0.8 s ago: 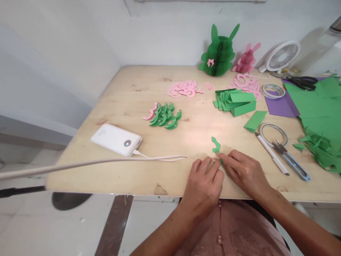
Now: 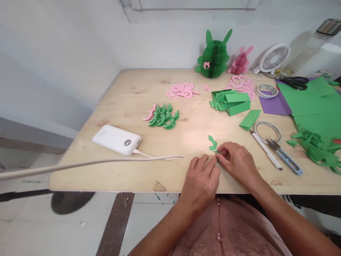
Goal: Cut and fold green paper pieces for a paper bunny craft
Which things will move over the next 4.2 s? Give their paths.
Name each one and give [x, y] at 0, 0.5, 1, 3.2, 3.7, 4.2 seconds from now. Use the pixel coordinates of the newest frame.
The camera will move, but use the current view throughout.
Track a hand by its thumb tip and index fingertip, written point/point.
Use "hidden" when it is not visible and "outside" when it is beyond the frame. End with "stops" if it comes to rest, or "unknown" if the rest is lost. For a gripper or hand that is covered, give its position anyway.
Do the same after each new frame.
left hand: [216, 173]/[217, 175] [217, 173]/[218, 175] [218, 174]/[219, 176] [213, 149]/[201, 139] [215, 149]/[202, 138] [216, 149]/[203, 138]

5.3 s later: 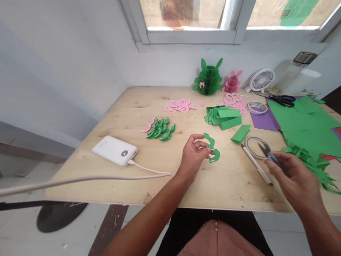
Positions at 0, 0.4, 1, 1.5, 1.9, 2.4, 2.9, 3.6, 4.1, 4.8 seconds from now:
curved green paper cutout: [213, 146] [212, 138] [209, 135] [211, 136] [212, 138] stops
blue-handled thread snips: [272, 157] [230, 145] [226, 145] stops
left hand: [213, 148]/[203, 139] [212, 139]/[203, 131] [210, 139]/[201, 129] [212, 139]/[202, 130] [214, 141]/[206, 130] stops
right hand: [266, 161]/[269, 156] [227, 151]/[226, 145] [226, 152]/[224, 147] stops

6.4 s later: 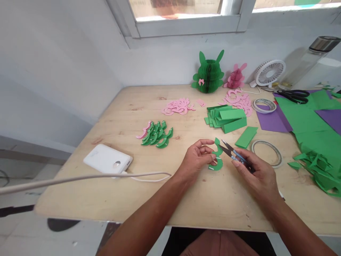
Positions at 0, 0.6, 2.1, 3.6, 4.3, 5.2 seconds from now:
curved green paper cutout: [219, 153] [218, 166] stops
blue-handled thread snips: [237, 156] [229, 158] [226, 162] stops
left hand: [220, 156]/[214, 144] [208, 151]/[212, 147] [209, 153]/[213, 154] [210, 154]/[209, 158] [209, 155]/[211, 156] [207, 156]/[210, 158]
right hand: [234, 161]/[233, 152] [232, 165]/[228, 154] [227, 167]/[225, 157] stops

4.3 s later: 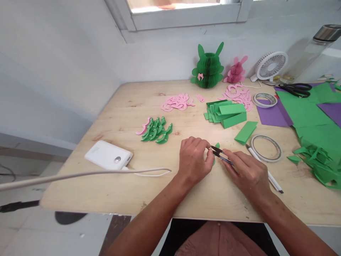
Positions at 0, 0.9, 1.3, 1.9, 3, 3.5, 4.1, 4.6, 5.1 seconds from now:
curved green paper cutout: [215, 153] [215, 153] [215, 153] [215, 153] [215, 153] [215, 153] [215, 153] [215, 153] [216, 161]
blue-handled thread snips: [224, 157] [224, 157] [223, 156] [226, 155] [281, 162] [283, 166] stops
small white tape piece: hidden hidden hidden [210, 148] [213, 152] [225, 167] [228, 176] [239, 167] [235, 162]
left hand: [208, 150]/[210, 151] [206, 151]/[209, 153] [205, 151]/[208, 153] [210, 149]/[209, 152] [215, 151]/[212, 153] [228, 170]/[224, 171] [231, 183]/[226, 181] [210, 159]/[211, 157] [211, 156]/[213, 156]
right hand: [226, 160]/[223, 151] [226, 161]/[222, 151] [227, 161]/[223, 151] [227, 160]/[226, 149] [282, 166]/[284, 158] [243, 176]/[236, 169] [233, 178]/[228, 178] [243, 170]/[240, 171] [238, 166]/[234, 164]

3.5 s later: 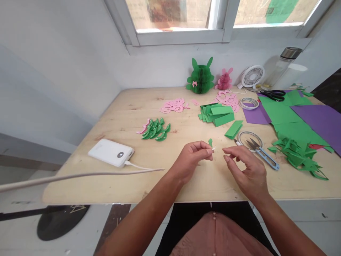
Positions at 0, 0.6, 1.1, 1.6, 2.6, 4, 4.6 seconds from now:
curved green paper cutout: [210, 143] [210, 143] [210, 143] [207, 149] stops
small white tape piece: [213, 149] [216, 157] [225, 152] [222, 150] [212, 124] stops
left hand: [215, 151]/[212, 153] [217, 160]/[214, 161] [202, 150]/[204, 149] [204, 149]/[205, 149] [206, 144]/[206, 141] [205, 145]/[206, 142] [205, 142]/[207, 144]
right hand: [228, 157]/[222, 152] [220, 160]/[216, 158] [228, 154]/[226, 156] [225, 152]/[222, 152] [213, 129]/[213, 128] [219, 129]/[216, 127] [219, 130]/[216, 128]

